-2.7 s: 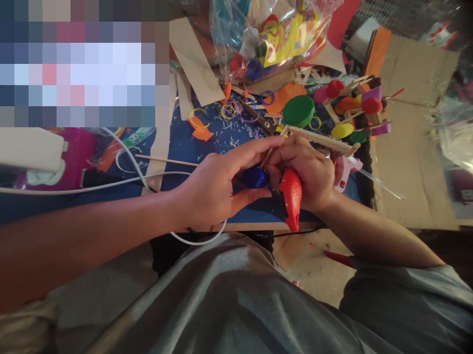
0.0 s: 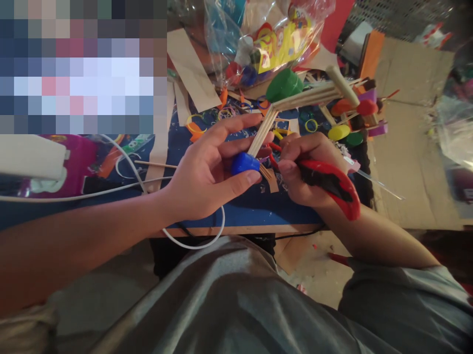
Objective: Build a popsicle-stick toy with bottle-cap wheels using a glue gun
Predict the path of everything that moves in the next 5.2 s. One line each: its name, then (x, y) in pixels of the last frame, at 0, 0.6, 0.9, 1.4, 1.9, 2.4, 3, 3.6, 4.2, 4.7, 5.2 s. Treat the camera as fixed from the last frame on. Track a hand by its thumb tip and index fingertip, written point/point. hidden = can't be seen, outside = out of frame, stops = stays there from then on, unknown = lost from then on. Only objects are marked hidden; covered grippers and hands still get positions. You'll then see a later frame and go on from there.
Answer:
popsicle-stick scooter with blue and green cap wheels: (270, 118) (286, 137) (286, 140) (265, 164) (249, 162) (255, 171) (254, 178) (254, 178) (218, 162) (223, 163) (223, 164)
red utility knife: hidden (339, 166) (336, 169) (296, 201) (308, 194) hidden hidden hidden (266, 178) (271, 178) (271, 178)
left hand: (267, 180)/(268, 125) (267, 193)/(268, 160) (273, 193)/(267, 166) (276, 190)/(262, 162) (261, 164)/(256, 132) (275, 185)/(262, 150) (282, 171)/(261, 172) (278, 172)/(261, 170) (250, 129)/(231, 146) (254, 127)/(232, 158) (250, 132)/(233, 161)

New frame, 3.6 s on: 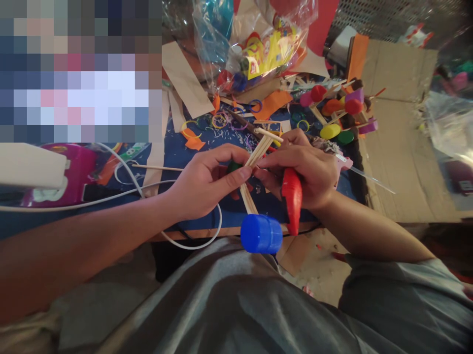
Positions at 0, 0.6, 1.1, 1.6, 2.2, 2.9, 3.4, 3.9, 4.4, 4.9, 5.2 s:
popsicle-stick scooter with blue and green cap wheels: (245, 179) (211, 166) (215, 167) (215, 167) (238, 176) (246, 178) (245, 174) (251, 170) (252, 169) (249, 165) (250, 164)
left hand: (266, 172)/(253, 172) (239, 134)/(223, 150) (240, 132)/(224, 161) (238, 137)/(225, 164) (258, 163)/(245, 160) (265, 182)/(239, 164) (250, 169)/(245, 159) (254, 171)/(246, 163) (253, 171)/(246, 166) (256, 165)/(244, 157) (255, 165)/(243, 158)
right hand: (254, 175)/(257, 169) (264, 173)/(257, 164) (329, 177)/(337, 177) (334, 170)/(335, 167) (246, 156)/(247, 156) (248, 165)/(249, 166) (251, 160)/(252, 162) (251, 166)/(257, 169) (251, 172)/(259, 177) (244, 166)/(251, 163) (249, 162)/(255, 167)

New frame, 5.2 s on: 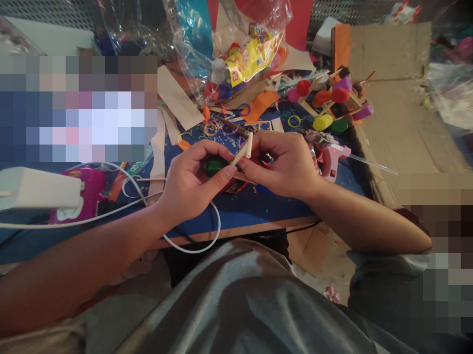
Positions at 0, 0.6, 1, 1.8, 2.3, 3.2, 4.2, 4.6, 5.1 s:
popsicle-stick scooter with blue and green cap wheels: (238, 166) (228, 168) (223, 172) (223, 176) (223, 178) (224, 182) (227, 182) (227, 184) (230, 188)
left hand: (241, 167)/(232, 161) (235, 160)/(227, 153) (231, 155)/(223, 149) (233, 160)/(225, 153) (234, 159)/(230, 155) (239, 163)/(230, 160) (243, 166)/(233, 160) (243, 166)/(233, 162) (246, 174)/(235, 165)
right hand: (236, 164)/(244, 168) (232, 165)/(238, 166) (234, 163)/(230, 156) (229, 168)/(231, 163) (235, 167)/(234, 164) (237, 163)/(234, 167) (236, 163)/(236, 167) (237, 165)/(236, 168) (240, 166)/(237, 172)

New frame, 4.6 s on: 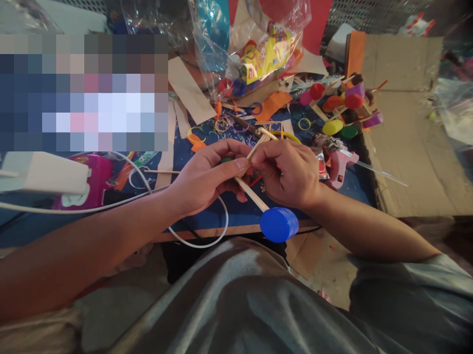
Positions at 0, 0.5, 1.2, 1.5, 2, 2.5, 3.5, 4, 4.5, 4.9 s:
popsicle-stick scooter with blue and green cap wheels: (242, 180) (244, 183) (242, 183) (236, 175) (238, 179) (242, 183) (247, 176) (248, 177) (246, 179) (236, 166)
left hand: (261, 162)/(248, 158) (264, 170)/(250, 161) (259, 168)/(247, 162) (250, 157)/(242, 152) (254, 162)/(242, 159) (260, 165)/(245, 161) (257, 160)/(245, 157) (262, 165)/(249, 161) (257, 160)/(246, 156) (243, 143)/(239, 145)
right hand: (253, 161)/(251, 164) (255, 162)/(252, 168) (251, 165)/(251, 166) (253, 159)/(252, 149) (257, 157)/(244, 163) (254, 159)/(250, 164) (242, 170)/(252, 162) (247, 167)/(255, 168) (250, 181)/(255, 181) (249, 156)/(271, 162)

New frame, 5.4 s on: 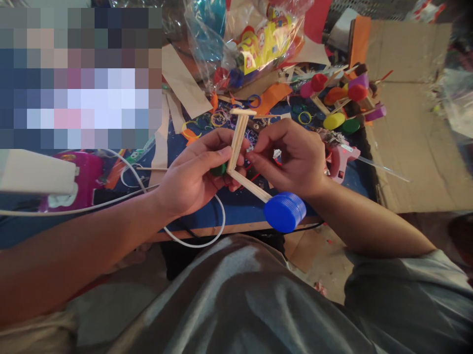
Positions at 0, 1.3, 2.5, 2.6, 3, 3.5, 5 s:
popsicle-stick scooter with blue and green cap wheels: (234, 172) (229, 164) (239, 168) (239, 168) (239, 167) (236, 175) (242, 177)
left hand: (242, 145)/(242, 147) (229, 129)/(229, 139) (245, 148)/(240, 148) (246, 161)/(242, 146) (242, 160)/(243, 141) (224, 117)/(237, 137) (227, 125)/(234, 136)
right hand: (244, 155)/(254, 155) (236, 186)/(237, 159) (245, 184)/(247, 178) (245, 182)/(248, 177) (243, 186)/(246, 176) (239, 190)/(244, 178) (242, 188)/(245, 182)

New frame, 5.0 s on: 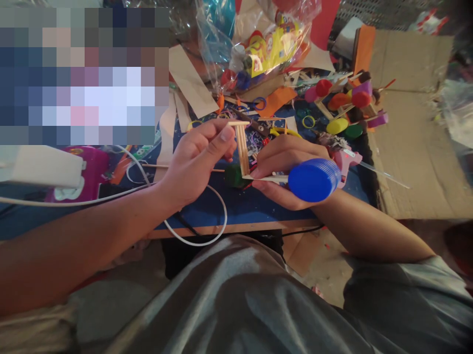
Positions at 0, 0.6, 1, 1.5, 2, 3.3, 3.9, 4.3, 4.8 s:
popsicle-stick scooter with blue and green cap wheels: (248, 176) (252, 160) (244, 166) (228, 144) (226, 142) (226, 171) (219, 150) (221, 154) (222, 153)
pink hot glue gun: (346, 159) (346, 159) (346, 159) (346, 159) (347, 164) hidden (342, 90) (332, 111) (354, 98)
left hand: (238, 125)/(242, 136) (239, 130)/(248, 137) (260, 155)/(250, 158) (244, 136)/(227, 140) (233, 128)/(221, 139) (239, 126)/(231, 163) (222, 110)/(221, 141) (229, 114)/(222, 146) (231, 108)/(224, 147)
right hand: (248, 187)/(251, 181) (247, 176)/(256, 168) (244, 181)/(248, 169) (263, 148)/(256, 133) (341, 156)/(352, 180) unknown

